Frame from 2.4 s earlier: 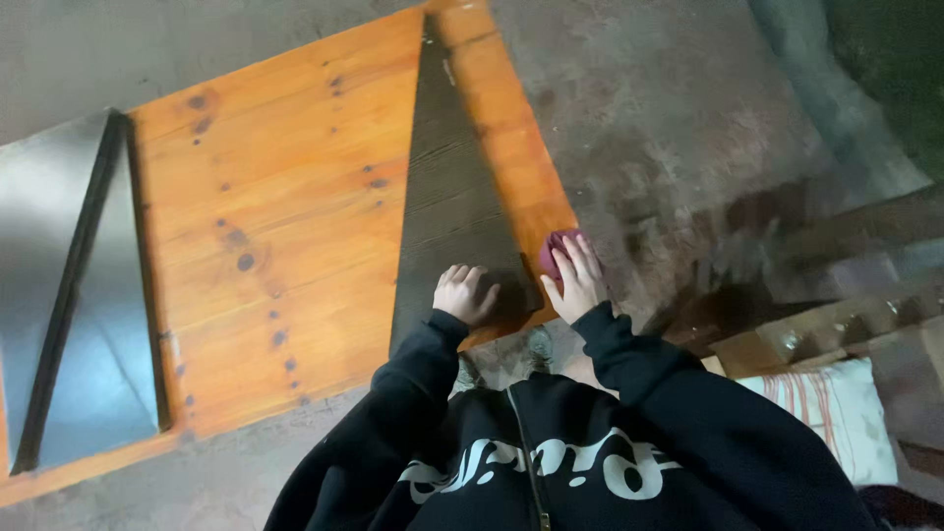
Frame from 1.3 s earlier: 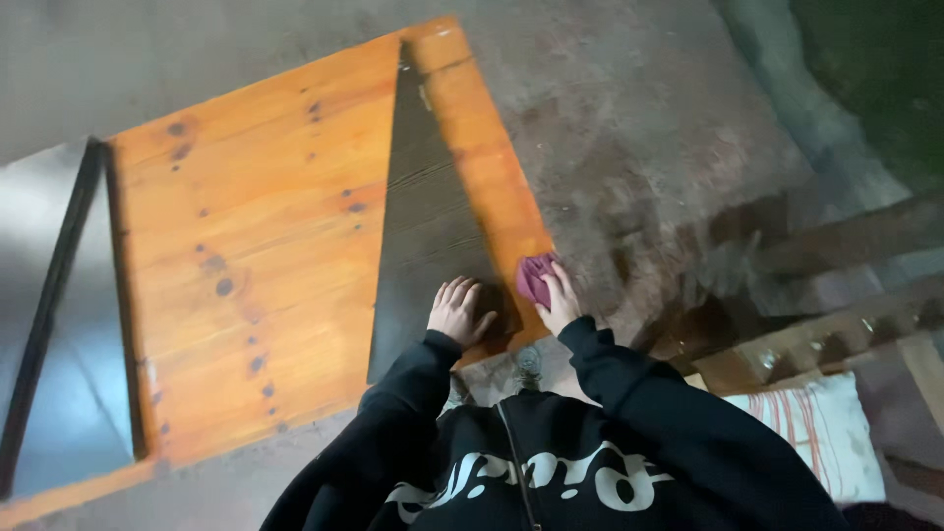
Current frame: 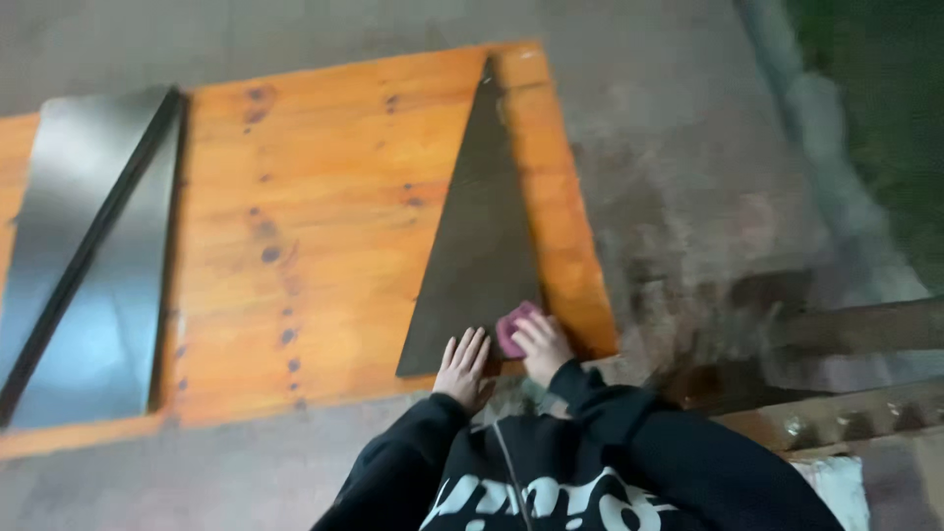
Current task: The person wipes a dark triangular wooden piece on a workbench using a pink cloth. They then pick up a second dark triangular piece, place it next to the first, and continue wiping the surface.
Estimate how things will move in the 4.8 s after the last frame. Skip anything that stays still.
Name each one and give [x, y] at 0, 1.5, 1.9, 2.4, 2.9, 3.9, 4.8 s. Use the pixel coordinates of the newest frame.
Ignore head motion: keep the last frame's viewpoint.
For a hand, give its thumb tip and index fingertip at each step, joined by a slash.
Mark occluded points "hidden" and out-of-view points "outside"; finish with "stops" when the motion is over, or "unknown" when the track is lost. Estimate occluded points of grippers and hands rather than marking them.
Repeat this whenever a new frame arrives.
pink cloth: [518, 329] [515, 334] [511, 337] [495, 335] [535, 328] [507, 316] [500, 317]
left hand: [495, 382]/[493, 337] [496, 398]/[491, 351] [500, 403]/[492, 350] [488, 403]/[479, 357] [487, 379]/[483, 340] [486, 375]/[484, 346] [461, 377]/[461, 349]
right hand: [524, 344]/[516, 331] [519, 358]/[508, 343] [511, 358]/[502, 344] [497, 362]/[487, 343] [542, 354]/[526, 332] [501, 341]/[500, 313] [500, 339]/[486, 317]

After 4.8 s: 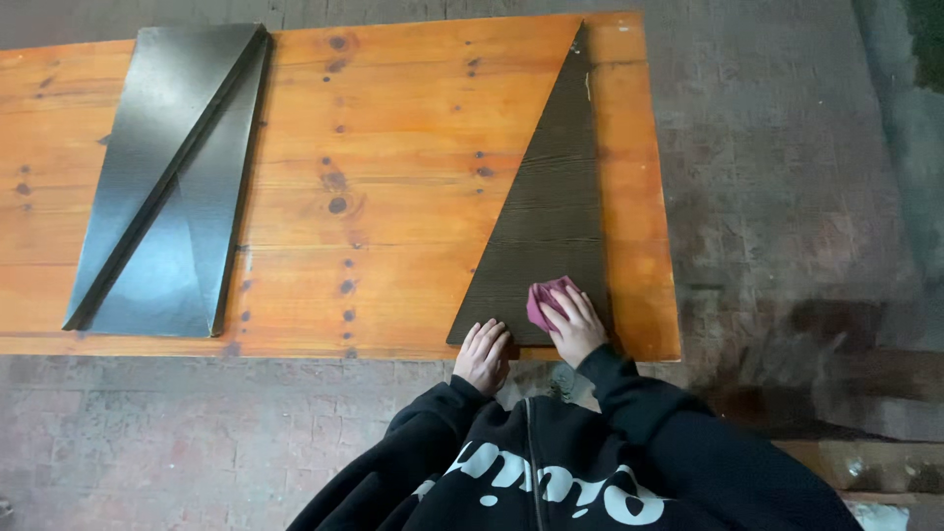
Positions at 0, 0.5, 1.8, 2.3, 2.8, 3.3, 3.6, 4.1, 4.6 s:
pink cloth: [552, 302] [531, 316] [538, 302] [558, 312] [544, 303] [572, 313] [572, 301] [576, 308] [554, 322]
left hand: [505, 356]/[510, 329] [497, 354]/[502, 323] [493, 362]/[500, 333] [526, 356]/[512, 321] [525, 352]/[515, 319] [514, 353]/[513, 319] [513, 357]/[513, 319] [524, 349]/[517, 316] [534, 344]/[524, 308]
right hand: [548, 325]/[538, 300] [532, 343]/[519, 319] [531, 321]/[525, 299] [551, 337]/[545, 310] [537, 329]/[533, 304] [562, 335]/[561, 309] [560, 320]/[563, 294] [565, 329]/[564, 304] [545, 341]/[544, 315]

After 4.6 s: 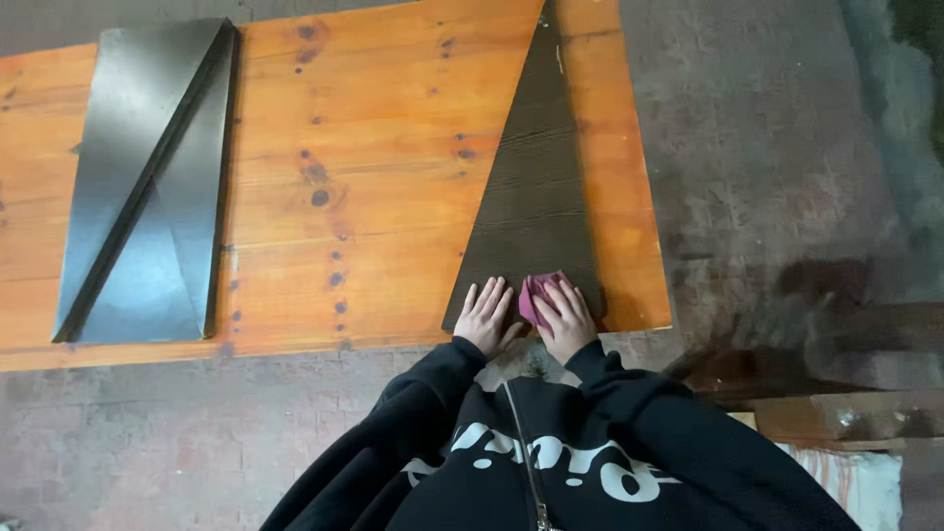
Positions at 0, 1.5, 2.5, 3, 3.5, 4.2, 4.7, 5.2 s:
pink cloth: [543, 298] [556, 278] [561, 293] [549, 278] [543, 284] [542, 285] [525, 294] [514, 285]
left hand: [525, 321]/[513, 286] [523, 321]/[512, 288] [523, 324]/[513, 290] [517, 326]/[511, 293] [515, 327]/[510, 294] [496, 329]/[492, 294] [490, 329]/[482, 295] [490, 330]/[483, 295]
right hand: [536, 317]/[533, 292] [546, 298]/[548, 274] [551, 313]/[553, 287] [539, 297]/[542, 273] [534, 311]/[531, 282] [530, 308]/[529, 279] [517, 318]/[513, 289] [506, 308]/[504, 279]

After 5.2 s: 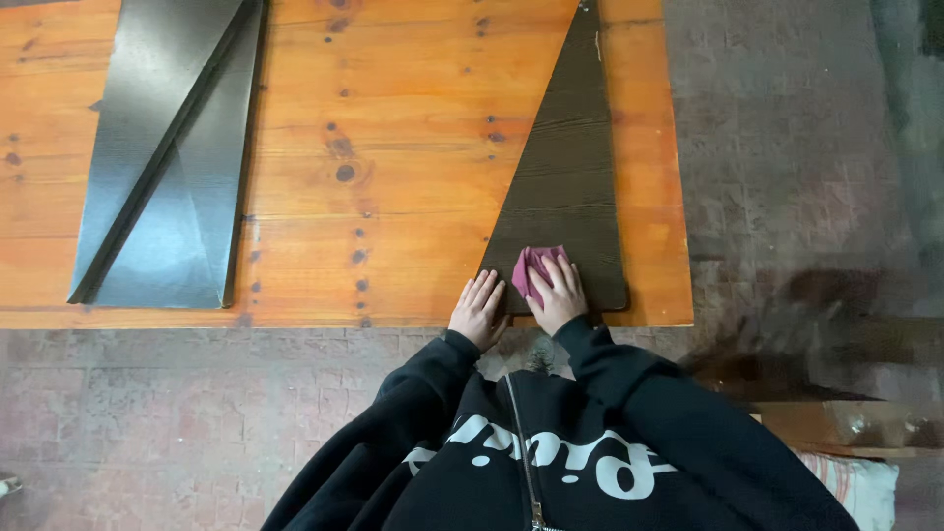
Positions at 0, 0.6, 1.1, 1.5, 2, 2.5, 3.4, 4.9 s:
pink cloth: [537, 271] [545, 274] [529, 282] [521, 267] [519, 284] [504, 273] [490, 283] [484, 299]
left hand: [511, 315]/[506, 280] [507, 317]/[506, 280] [507, 316]/[504, 282] [503, 314]/[496, 279] [500, 316]/[484, 273] [499, 318]/[480, 274] [494, 318]/[475, 277] [486, 327]/[464, 271]
right hand: [526, 295]/[528, 265] [534, 299]/[533, 270] [521, 307]/[518, 278] [513, 291]/[511, 263] [509, 309]/[504, 280] [497, 296]/[492, 268] [487, 308]/[479, 281] [483, 328]/[471, 305]

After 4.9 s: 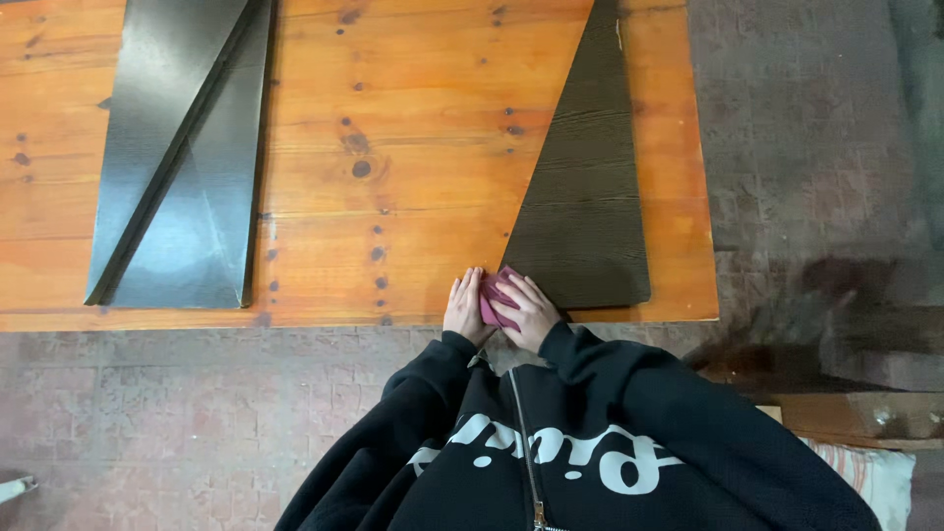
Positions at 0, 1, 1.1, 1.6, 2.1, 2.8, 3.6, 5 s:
pink cloth: [500, 295] [526, 285] [532, 279] [531, 281] [544, 267] [558, 265] [572, 269] [593, 260]
left hand: [502, 323]/[479, 267] [506, 312]/[492, 280] [507, 311]/[491, 280] [524, 313]/[509, 280] [535, 321]/[528, 283] [532, 319]/[533, 285] [545, 319]/[547, 280] [554, 316]/[556, 281]
right hand: [500, 324]/[488, 302] [522, 312]/[514, 286] [527, 304]/[520, 279] [525, 304]/[519, 279] [533, 289]/[533, 263] [547, 286]/[547, 260] [561, 291]/[562, 264] [581, 280]/[584, 255]

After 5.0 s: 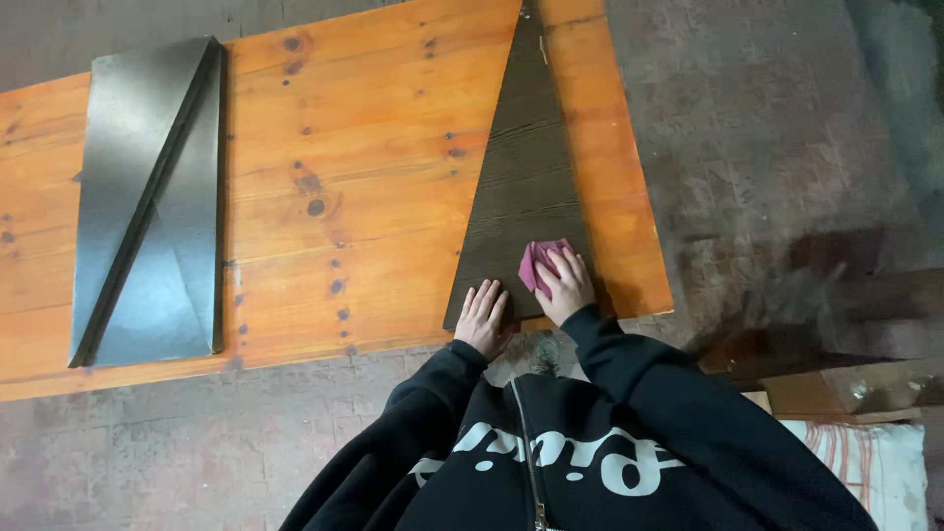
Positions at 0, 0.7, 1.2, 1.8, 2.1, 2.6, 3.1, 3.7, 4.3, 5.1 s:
pink cloth: [544, 265] [554, 267] [565, 274] [548, 272] [559, 260] [544, 261] [545, 247] [539, 255] [517, 258] [513, 256]
left hand: [513, 324]/[509, 290] [525, 321]/[520, 286] [531, 320]/[527, 284] [527, 327]/[527, 285] [527, 325]/[526, 285] [524, 325]/[524, 290] [518, 321]/[512, 288] [511, 321]/[501, 286] [507, 321]/[501, 287] [498, 328]/[497, 293]
right hand: [536, 286]/[535, 261] [544, 288]/[544, 263] [557, 298]/[552, 271] [540, 294]/[537, 268] [548, 282]/[547, 256] [535, 285]/[534, 259] [534, 266]/[538, 241] [529, 277]/[528, 251] [508, 282]/[505, 255] [507, 278]/[499, 253]

